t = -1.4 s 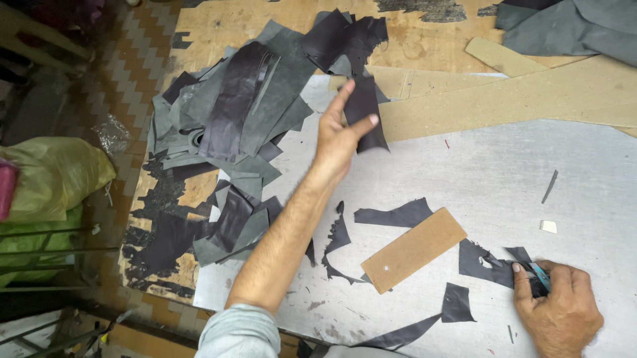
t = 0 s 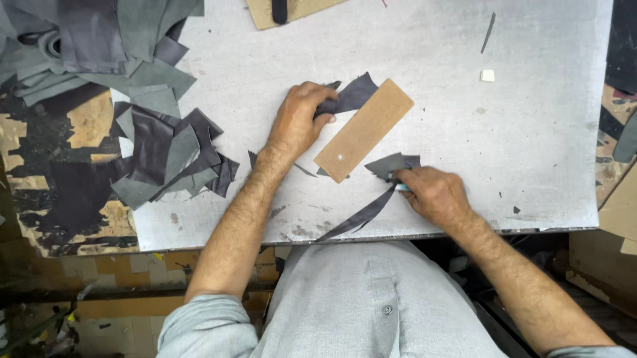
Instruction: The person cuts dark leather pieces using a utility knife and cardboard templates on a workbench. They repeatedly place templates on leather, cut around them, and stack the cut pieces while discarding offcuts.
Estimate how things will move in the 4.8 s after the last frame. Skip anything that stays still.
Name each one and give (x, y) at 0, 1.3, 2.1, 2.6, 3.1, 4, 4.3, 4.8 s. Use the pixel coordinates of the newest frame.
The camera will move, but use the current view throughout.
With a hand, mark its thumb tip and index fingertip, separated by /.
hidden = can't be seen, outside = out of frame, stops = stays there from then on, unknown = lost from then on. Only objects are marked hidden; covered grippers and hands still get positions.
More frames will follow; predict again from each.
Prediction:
blue utility knife: (402, 187) (438, 133) (463, 144) stops
long leather scrap with hole: hidden hidden outside outside (363, 153) (312, 168) (345, 171) (347, 184)
left hand: (331, 116)/(332, 96) (317, 161)/(310, 139) (295, 183)/(290, 171) (345, 171)/(305, 133) (342, 166)/(348, 170) (225, 192)/(214, 188) (250, 199)/(226, 188) (253, 201)/(227, 188)
right hand: (402, 183)/(400, 173) (441, 132)/(445, 111) outside (437, 77)/(435, 70) (401, 183)/(436, 127) (424, 158)/(434, 135) (462, 164)/(472, 147) (469, 183)/(477, 166)

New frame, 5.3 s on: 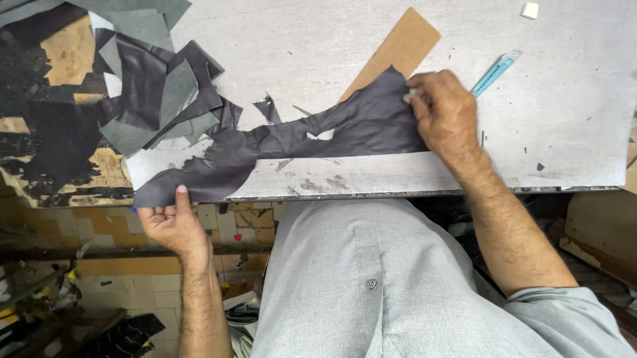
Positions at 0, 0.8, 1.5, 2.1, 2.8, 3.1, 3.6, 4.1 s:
long leather scrap with hole: (294, 139) (336, 152) hidden hidden hidden hidden hidden hidden
large ragged dark leather piece: outside outside outside outside outside outside outside (369, 25)
left hand: (179, 188)/(159, 183) (343, 174)/(356, 171) (334, 129)/(320, 107) (317, 64)/(325, 36) outside outside (444, 43)/outside (276, 31)/(292, 33)
right hand: (404, 95)/(410, 82) (362, 179)/(355, 157) outside (342, 130)/(329, 97) outside outside outside (444, 124)/(437, 117)

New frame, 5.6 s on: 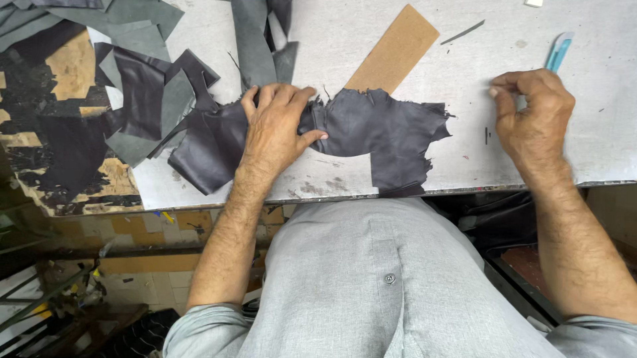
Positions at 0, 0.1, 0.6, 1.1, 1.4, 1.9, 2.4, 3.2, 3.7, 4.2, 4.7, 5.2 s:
rectangular cardboard template with hole: (393, 53) (393, 53) (393, 53) (393, 53) (387, 65) (384, 134) (379, 134) (372, 137) (370, 140) (371, 140) (371, 141) (372, 146)
large ragged dark leather piece: (323, 124) (324, 126) (365, 124) (366, 126) (363, 121) (308, 126) (284, 145) (279, 144) (286, 147) (289, 147) (290, 148) (279, 153)
left hand: (327, 139)/(311, 92) (323, 139)/(309, 105) (298, 127)/(290, 135) (301, 134)/(291, 137) (299, 134)/(285, 131) (295, 132)/(281, 124) (334, 159)/(328, 141) (312, 159)/(331, 148) (329, 165)/(351, 142) (333, 166)/(358, 145) (332, 170)/(358, 146) (336, 169)/(336, 155)
right hand: (471, 94)/(480, 85) (439, 110)/(458, 85) (463, 103)/(467, 123) (448, 103)/(455, 95) (400, 72)/(383, 24) (426, 111)/(418, 100) (412, 129)/(440, 110) (411, 128)/(427, 99) (414, 131)/(429, 115) (439, 126)/(441, 125) (437, 130)/(445, 122) (414, 164)/(424, 142)

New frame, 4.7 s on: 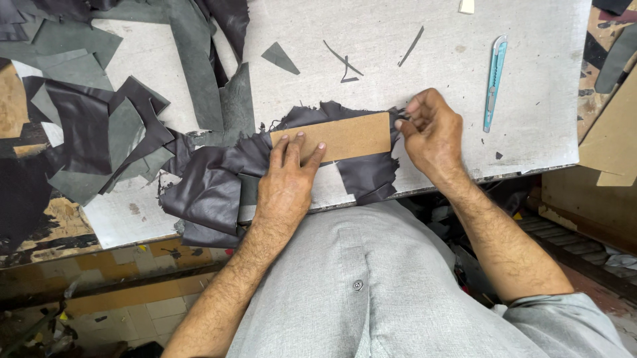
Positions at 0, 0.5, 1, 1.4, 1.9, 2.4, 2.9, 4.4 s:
rectangular cardboard template with hole: (330, 139) (344, 140) (340, 143) (332, 142) (341, 140) (339, 141) (341, 142) (347, 142)
blue utility knife: (495, 84) (495, 84) (495, 84) (495, 84) (495, 84) (452, 96) (264, 162) (338, 176)
large ragged dark leather piece: (249, 157) (232, 160) stops
left hand: (299, 175)/(322, 146) (302, 173)/(300, 159) (290, 175)/(289, 163) (292, 174)/(289, 164) (316, 182)/(320, 149) (323, 191)/(327, 154) (342, 191)/(332, 157) (306, 149)/(316, 143)
right hand: (400, 121)/(407, 112) (381, 158)/(388, 135) (382, 155)/(389, 139) (380, 152)/(384, 145) (482, 132)/(512, 118) (516, 122)/(520, 115) (353, 80)/(342, 91) (426, 134)/(416, 132)

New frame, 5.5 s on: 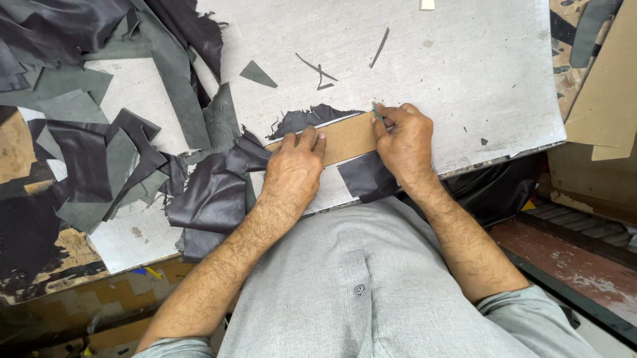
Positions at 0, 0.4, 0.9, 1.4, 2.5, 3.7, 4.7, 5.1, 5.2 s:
rectangular cardboard template with hole: (328, 142) (336, 150) outside outside stops
blue utility knife: (378, 113) (399, 157) (375, 179) (364, 139) (525, 82) hidden (563, 69) (581, 84) (570, 65)
large ragged dark leather piece: (229, 164) (229, 164) (229, 164) (229, 164) (361, 78) (395, 120) (443, 104) (446, 85) (417, 63)
rectangular dark leather strip: hidden (347, 127) (327, 29) (297, 13) stops
squarish ragged leather offcut: (368, 177) (368, 177) (355, 185) (338, 145) hidden hidden hidden hidden hidden
left hand: (307, 163)/(318, 134) (318, 172)/(316, 141) (316, 31)/outside (178, 189)/(142, 182) (289, 150)/(255, 115) (239, 161)/(228, 143) (366, 130)/(357, 75) (321, 114)/(314, 104) (267, 94)/(257, 85)
right hand: (376, 121)/(379, 109) (402, 162)/(396, 154) (364, 182)/(363, 169) (365, 144)/(352, 140) (491, 88)/(510, 83) (471, 94)/(484, 89) (527, 83)/(563, 60) (550, 77)/(564, 80) (534, 58)/(550, 62)

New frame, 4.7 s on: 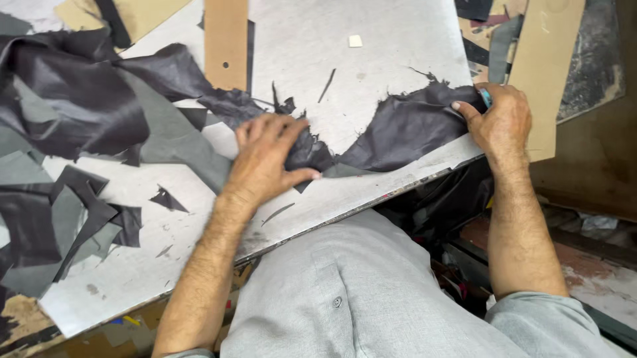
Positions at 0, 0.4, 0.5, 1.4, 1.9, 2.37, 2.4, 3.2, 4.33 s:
rectangular cardboard template with hole: (226, 38) (226, 38) (226, 38) (222, 60) (297, 152) (303, 148) (303, 148) (295, 146) (368, 19)
blue utility knife: (485, 97) (499, 111) (485, 98) (433, 145) (371, 164) (365, 162) (365, 161) (357, 144) (436, 18)
large ragged dark leather piece: (383, 139) (384, 121) (354, 106) (293, 139) (280, 122) (280, 122) (280, 122) (266, 124) (279, 142)
left hand: (314, 171)/(299, 122) (274, 157)/(265, 149) (217, 145)/(206, 139) (231, 72)/(200, 55) (265, 182)/(264, 149) (261, 184)/(258, 172) (260, 184)/(258, 172) (216, 181)/(191, 165) (217, 193)/(212, 181)
right hand: (458, 111)/(483, 90) (473, 106)/(485, 109) (455, 93)/(469, 96) (399, 137)/(410, 142) (350, 166)/(355, 138) (348, 161)/(350, 138) (348, 160)/(349, 138) (340, 159)/(333, 124) (404, 32)/outside

